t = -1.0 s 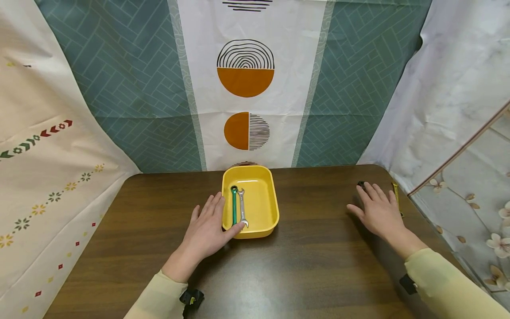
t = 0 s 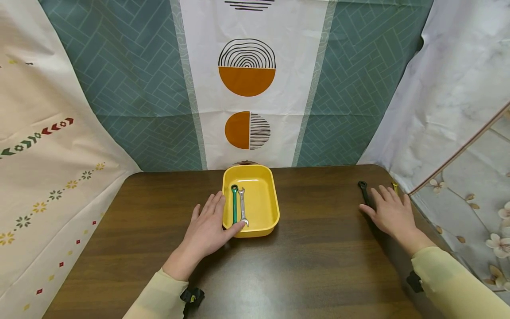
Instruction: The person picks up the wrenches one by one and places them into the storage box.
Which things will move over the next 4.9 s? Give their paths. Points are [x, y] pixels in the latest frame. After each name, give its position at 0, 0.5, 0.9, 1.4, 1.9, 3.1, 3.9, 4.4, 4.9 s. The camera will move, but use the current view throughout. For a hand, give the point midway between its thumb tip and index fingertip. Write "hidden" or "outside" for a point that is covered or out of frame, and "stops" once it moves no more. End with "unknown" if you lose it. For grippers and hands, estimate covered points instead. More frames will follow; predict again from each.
right hand: [364, 197] [368, 200] [366, 201] [367, 200] [368, 201] [371, 201] [371, 205] [369, 209] [370, 213]

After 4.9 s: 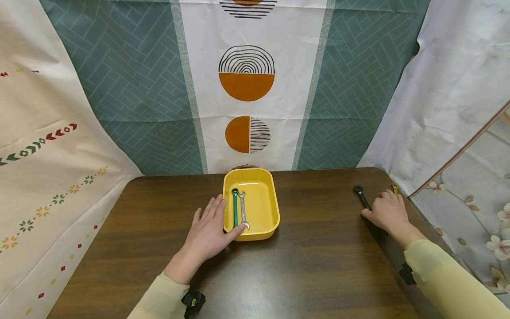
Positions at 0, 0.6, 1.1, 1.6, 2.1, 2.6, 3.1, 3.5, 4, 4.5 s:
black wrench: [366, 203] [364, 204] [363, 205] [361, 205] [357, 205] [358, 205] [355, 202] [350, 201] [339, 199] [328, 199]
right hand: [370, 215] [367, 215] [366, 216] [363, 216] [360, 214] [359, 214] [358, 211] [353, 208] [341, 205] [331, 204]

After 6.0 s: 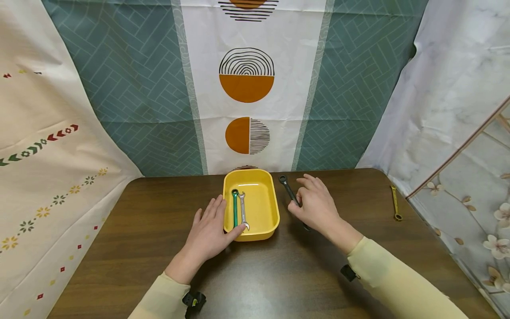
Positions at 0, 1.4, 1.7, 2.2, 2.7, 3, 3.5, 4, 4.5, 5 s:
black wrench: [295, 201] [268, 198] [264, 199] [261, 201] [258, 203] [257, 205] stops
right hand: [296, 206] [270, 203] [266, 204] [261, 205] [258, 206] [256, 205] [257, 206] [256, 208] stops

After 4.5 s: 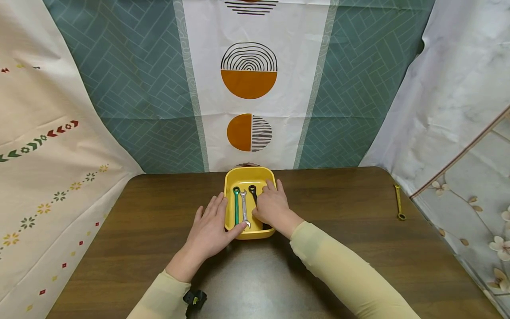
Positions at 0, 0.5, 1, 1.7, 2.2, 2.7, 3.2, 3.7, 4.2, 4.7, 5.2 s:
right hand: [257, 211] [256, 209] [258, 210] [253, 207] [252, 207] [251, 208] [251, 207] [251, 204] [250, 198] [253, 196] [260, 194]

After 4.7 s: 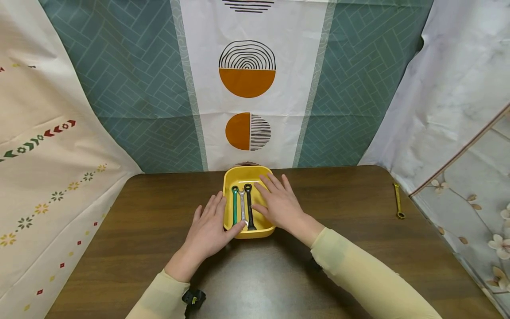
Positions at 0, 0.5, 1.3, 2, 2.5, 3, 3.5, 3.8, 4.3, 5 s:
right hand: [252, 195] [259, 193] [276, 191] unknown

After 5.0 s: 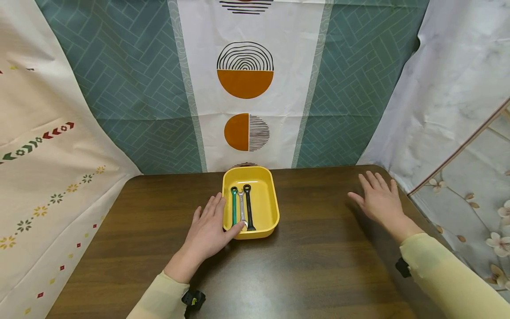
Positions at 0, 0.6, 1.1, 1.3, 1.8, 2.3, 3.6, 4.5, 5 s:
gold wrench: [394, 196] [394, 196] [394, 196] [394, 196] [394, 196] [394, 196] [394, 196] [384, 194] [382, 195]
right hand: [353, 183] [361, 185] [367, 185] [369, 186] unknown

